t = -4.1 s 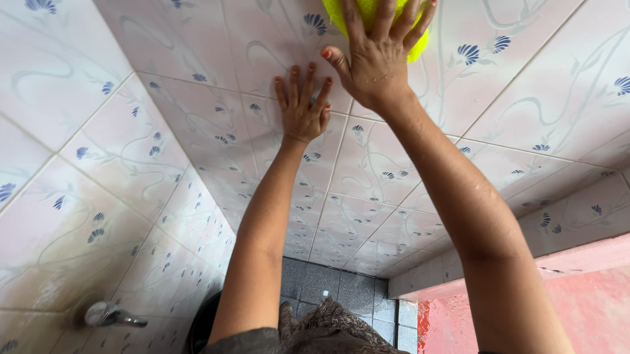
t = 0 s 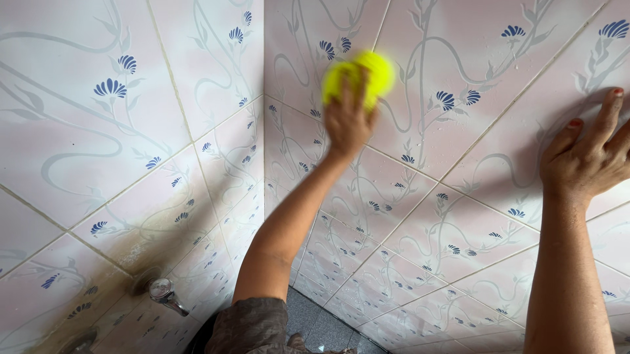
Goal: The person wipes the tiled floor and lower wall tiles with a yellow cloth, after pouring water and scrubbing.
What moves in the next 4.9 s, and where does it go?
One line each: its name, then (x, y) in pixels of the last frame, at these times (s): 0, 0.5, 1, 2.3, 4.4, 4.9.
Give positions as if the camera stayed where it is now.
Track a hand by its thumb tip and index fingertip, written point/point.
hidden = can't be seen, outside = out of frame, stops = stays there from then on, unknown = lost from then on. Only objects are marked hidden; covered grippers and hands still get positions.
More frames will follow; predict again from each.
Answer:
yellow cloth: (358, 81) (283, 42) (401, 183) (420, 100) (284, 92) (271, 97)
left hand: (375, 104)/(363, 79) (308, 59)/(288, 36) (404, 191)/(422, 186) (435, 124)/(439, 97) (299, 99)/(279, 90) (284, 107)/(264, 95)

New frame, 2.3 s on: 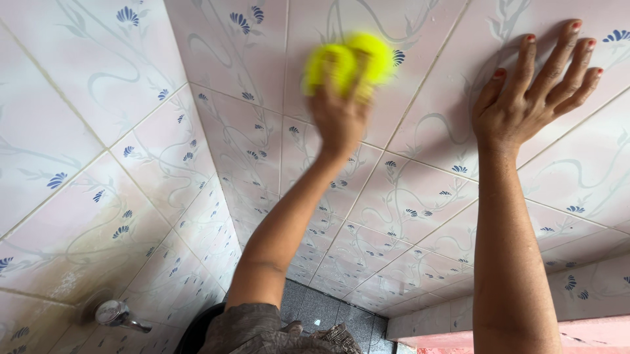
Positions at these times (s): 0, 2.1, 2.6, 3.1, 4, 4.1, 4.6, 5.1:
yellow cloth: (348, 67) (210, 76) (197, 84) (292, 145) (338, 135) (401, 168) (247, 78) (406, 180)
left hand: (368, 90)/(364, 61) (228, 83)/(204, 75) (214, 93)/(189, 82) (310, 153)/(289, 140) (355, 151)/(334, 133) (404, 177)/(401, 157) (271, 83)/(246, 66) (405, 190)/(427, 182)

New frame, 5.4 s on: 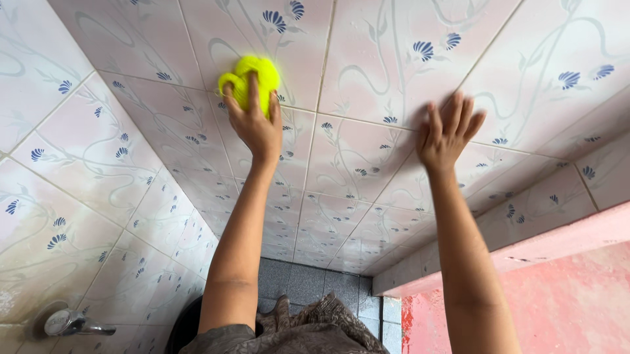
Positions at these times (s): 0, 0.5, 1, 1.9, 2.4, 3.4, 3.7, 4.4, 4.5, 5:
yellow cloth: (250, 86) (444, 136) (483, 128) (534, 202) outside (551, 156) (459, 166) (499, 187) (472, 203) (380, 138)
left hand: (281, 97)/(262, 76) (442, 153)/(475, 137) (459, 153)/(487, 120) (470, 96)/(500, 77) (465, 96)/(498, 78) (458, 96)/(494, 81) (461, 98)/(496, 80) (339, 89)/(350, 61) (339, 94)/(352, 67) (336, 95)/(351, 69)
right hand: (426, 122)/(430, 103) (422, 199)/(447, 182) (464, 147)/(508, 142) (516, 201)/(531, 183) outside (533, 166)/(567, 150) (436, 173)/(460, 162) (487, 187)/(520, 186) (468, 198)/(496, 204) (368, 148)/(378, 136)

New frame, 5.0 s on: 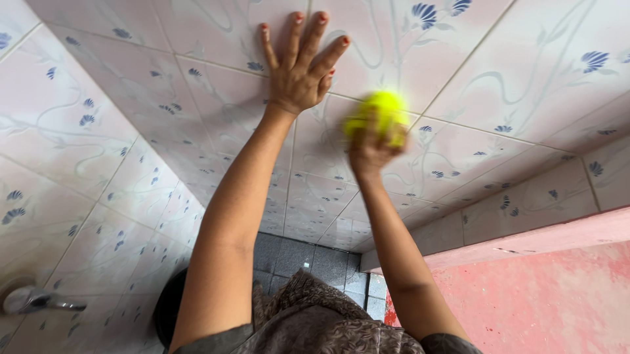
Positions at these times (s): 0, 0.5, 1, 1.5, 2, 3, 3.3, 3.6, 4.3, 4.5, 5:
yellow cloth: (378, 119) (389, 171) (309, 120) (218, 75) (256, 136) (62, 76) outside outside (53, 71) (83, 118) outside
left hand: (329, 68)/(348, 37) (330, 67)/(349, 40) (260, 89)/(265, 65) outside outside outside outside outside unknown
right hand: (364, 130)/(376, 117) (381, 176)/(381, 164) (301, 132)/(300, 118) (210, 94)/(200, 76) (248, 146)/(234, 134) (83, 86)/(59, 70) outside outside (45, 79)/(63, 46) (72, 109)/(93, 85) outside

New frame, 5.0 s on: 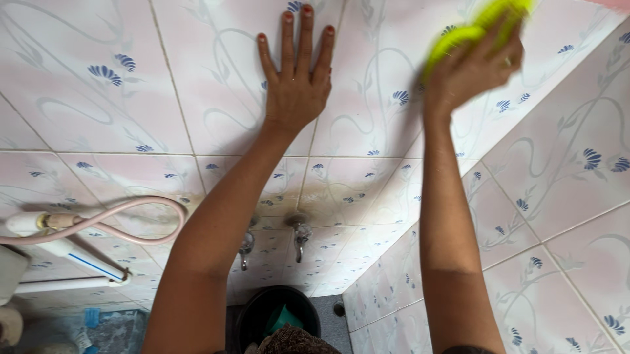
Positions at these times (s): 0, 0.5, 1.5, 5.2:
yellow cloth: (476, 31) (465, 42) (213, 17) (299, 153)
left hand: (318, 66)/(325, 31) (191, 45)/(147, 6) (110, 36)/outside (165, 102)/(147, 79)
right hand: (467, 41)/(503, 13) (482, 44)/(505, 17) (223, 33)/(209, 4) (291, 163)/(291, 153)

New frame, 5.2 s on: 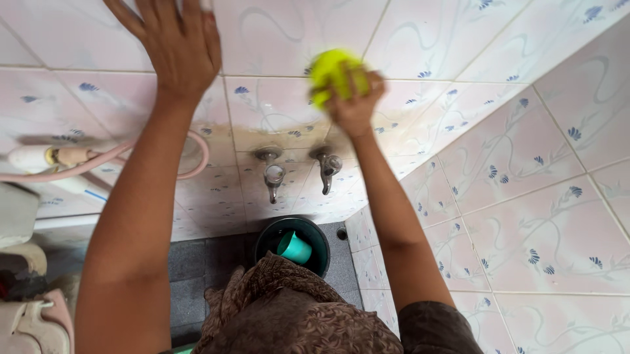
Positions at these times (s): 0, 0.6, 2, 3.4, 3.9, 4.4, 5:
yellow cloth: (338, 77) (370, 130) outside (563, 27) outside outside outside
left hand: (193, 2)/outside (279, 28)/outside (270, 40)/outside (266, 41)/outside (266, 40)/outside (264, 41)/(249, 2) (272, 39)/outside
right hand: (326, 90)/(329, 77) (362, 139)/(381, 126) outside (546, 41)/(582, 20) unknown

